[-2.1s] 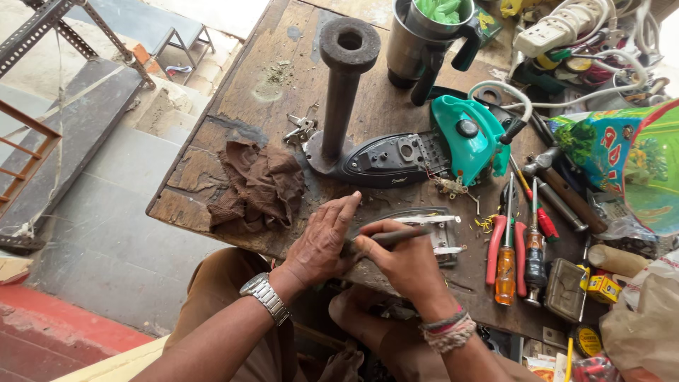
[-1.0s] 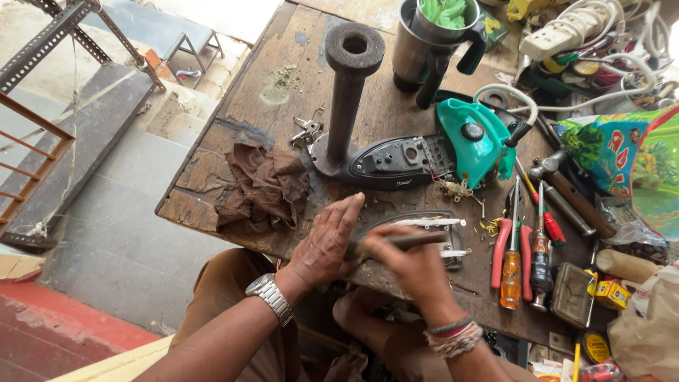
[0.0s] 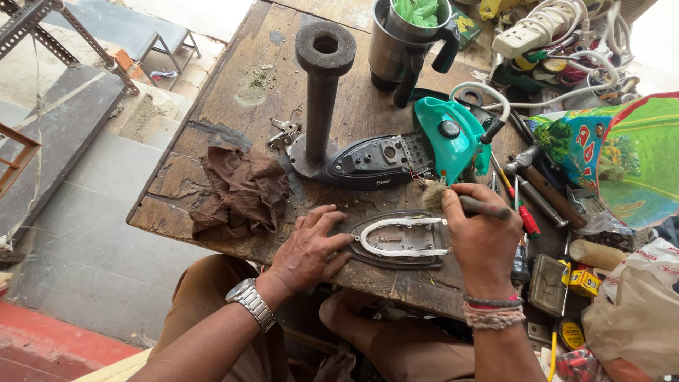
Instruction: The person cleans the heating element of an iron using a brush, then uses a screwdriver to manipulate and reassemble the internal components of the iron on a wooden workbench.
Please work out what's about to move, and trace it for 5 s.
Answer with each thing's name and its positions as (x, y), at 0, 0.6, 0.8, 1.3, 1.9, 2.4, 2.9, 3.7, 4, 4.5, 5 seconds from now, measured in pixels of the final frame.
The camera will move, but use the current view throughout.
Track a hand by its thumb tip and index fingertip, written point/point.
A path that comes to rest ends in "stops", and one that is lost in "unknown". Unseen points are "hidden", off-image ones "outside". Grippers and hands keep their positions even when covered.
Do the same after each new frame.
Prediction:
dark-handled paint brush: (465, 203) (463, 209) (460, 218) (439, 223) (411, 235) (474, 227) (442, 230) (424, 213) (393, 224) (386, 236) (394, 236)
left hand: (347, 257)/(348, 240) (348, 256)/(349, 239) (350, 258)/(351, 240) (351, 257)/(352, 239) (349, 255)/(352, 236) (348, 255)/(350, 236) (348, 256)/(349, 237) (346, 258)/(346, 240) (347, 256)/(340, 214) (346, 258)/(337, 201) (346, 257)/(344, 207)
right hand: (449, 192)/(456, 189) (449, 209)/(445, 201) (443, 208)/(443, 202) (418, 212)/(418, 205) (398, 236)/(402, 229) (460, 218)/(456, 215) (423, 230)/(426, 225) (393, 213)/(399, 207) (371, 227)/(377, 221) (355, 238)/(359, 231) (372, 234)/(378, 226)

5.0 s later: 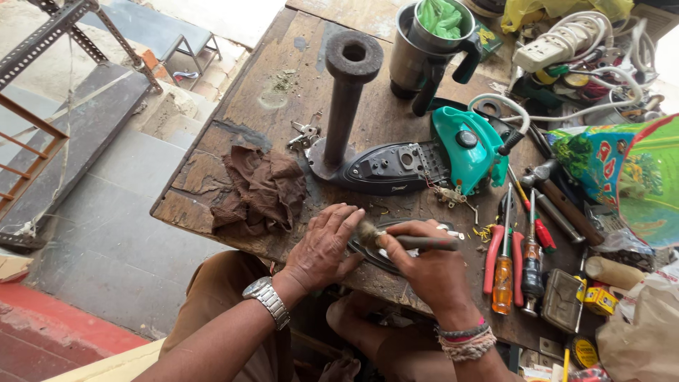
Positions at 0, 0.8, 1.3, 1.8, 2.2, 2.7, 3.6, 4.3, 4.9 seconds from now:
dark-handled paint brush: (408, 241) (477, 271) (490, 253) (494, 240) (510, 240) (503, 238) (507, 230) (426, 234) (539, 240)
left hand: (357, 259)/(359, 209) (358, 256)/(360, 239) (357, 256)/(364, 242) (358, 257)/(364, 243) (360, 256)/(364, 243) (358, 256)/(363, 244) (360, 257)/(359, 240) (361, 259)/(359, 243) (362, 250)/(355, 225)
right hand: (386, 237)/(393, 230) (459, 270)/(463, 269) (474, 245)/(478, 239) (470, 229)/(474, 228) (486, 227)/(494, 227) (489, 228)/(497, 227) (488, 224)/(497, 222) (406, 232)/(409, 221) (509, 228)/(518, 225)

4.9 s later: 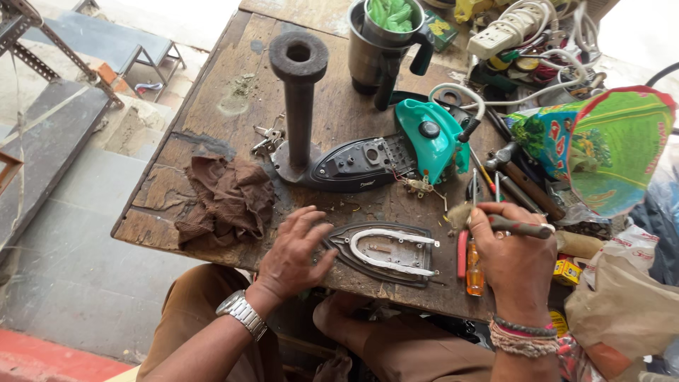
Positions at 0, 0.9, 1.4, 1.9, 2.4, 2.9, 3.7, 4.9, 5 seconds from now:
dark-handled paint brush: (499, 223) (216, 171) (226, 196) stops
iron soleplate with white heating element: (383, 251) (383, 251) (383, 251) (391, 249) (386, 254) (368, 255) (398, 250) (384, 238) (384, 237)
long screwdriver with red and green handle and yellow sleeve: (491, 187) (491, 187) (491, 187) (491, 187) (509, 198) (503, 195) (531, 203) (390, 364) (389, 361)
left hand: (336, 251)/(327, 226) (237, 186)/(224, 161) (445, 265)/(445, 212) (414, 282)/(414, 224) (437, 294)/(429, 241) (402, 283)/(399, 240) (409, 298)/(425, 265) (381, 254)/(405, 247) (377, 254)/(403, 245)
right hand: (471, 214)/(479, 210) (423, 221)/(425, 198) (391, 215)/(352, 207) (515, 193)/(513, 186) (524, 227)/(533, 221) (526, 212)/(530, 203) (544, 224)/(552, 205) outside outside

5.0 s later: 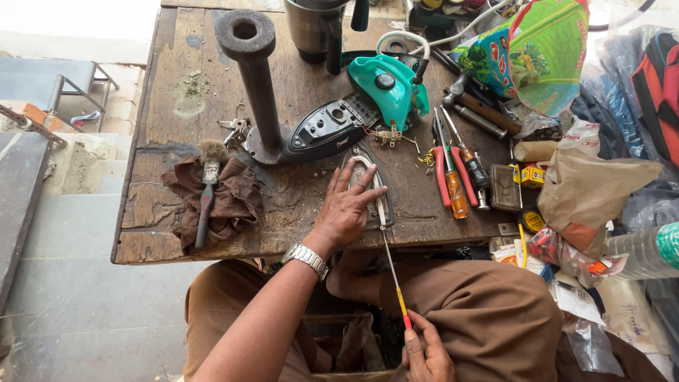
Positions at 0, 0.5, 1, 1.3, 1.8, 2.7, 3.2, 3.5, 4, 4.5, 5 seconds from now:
long screwdriver with red and green handle and yellow sleeve: (401, 298) (400, 296) (388, 289) (398, 296) (444, 281) (471, 231) (461, 225) (456, 212) (428, 276) (383, 300) (391, 297)
left hand: (364, 206)/(385, 190) (364, 206)/(385, 189) (361, 205)/(383, 184) (363, 205)/(384, 185) (360, 203)/(382, 175) stops
right hand: (407, 335)/(409, 317) (408, 334)/(409, 316) (396, 322)/(395, 308) (400, 328)/(404, 310) (457, 320)/(466, 294) (505, 244)/(497, 235) (487, 237)/(480, 224) (484, 229)/(475, 219) (437, 314)/(443, 285) (381, 334)/(393, 298) (383, 336)/(394, 302)

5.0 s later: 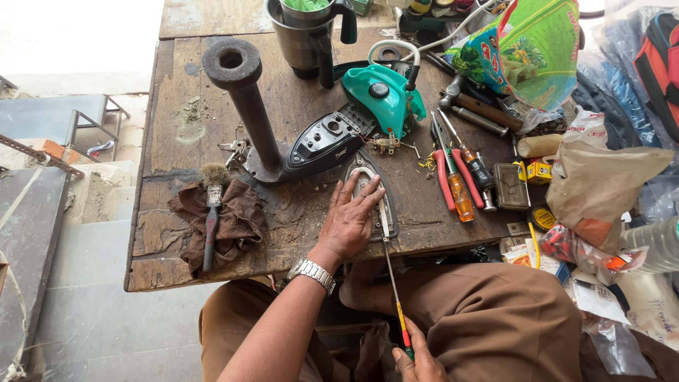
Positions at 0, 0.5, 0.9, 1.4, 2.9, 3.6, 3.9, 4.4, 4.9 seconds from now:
long screwdriver with red and green handle and yellow sleeve: (400, 311) (402, 309) (412, 303) (403, 306) (401, 302) (398, 302) (399, 299) (398, 294) (404, 292)
right hand: (396, 351)/(405, 314) (398, 347)/(407, 310) (411, 332)/(409, 310) (404, 325)/(404, 304) (401, 315)/(401, 300) (393, 307)/(386, 297) (395, 302)/(387, 291) (394, 304)/(392, 292) (402, 295)/(393, 289)

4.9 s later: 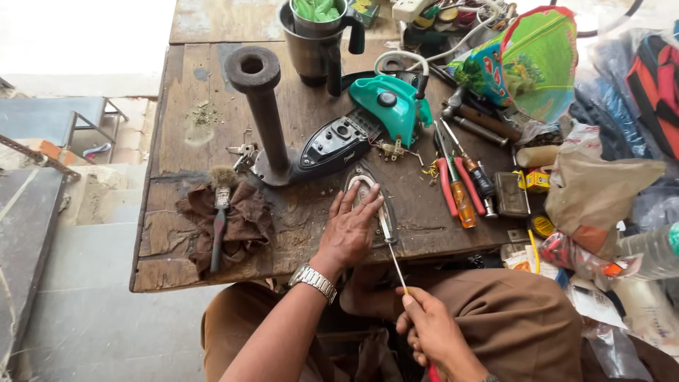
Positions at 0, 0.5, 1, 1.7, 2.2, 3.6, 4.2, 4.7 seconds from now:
iron soleplate with white heating element: (370, 207) (369, 204) (368, 206) (369, 210) (366, 211) (366, 218) stops
long screwdriver with red and green handle and yellow sleeve: (408, 297) (401, 298) (405, 291) (399, 278) stops
left hand: (369, 225)/(380, 198) (367, 222)/(380, 195) (371, 222)/(378, 195) (369, 229)/(378, 200) (365, 229)/(374, 199) (367, 235)/(366, 198) stops
right hand: (406, 300)/(398, 294) (398, 298)/(397, 288) (402, 291)/(399, 283) (393, 274)/(390, 272) (386, 286)/(386, 281) (391, 282)/(384, 274) (391, 284)/(393, 281) (395, 283)/(383, 286)

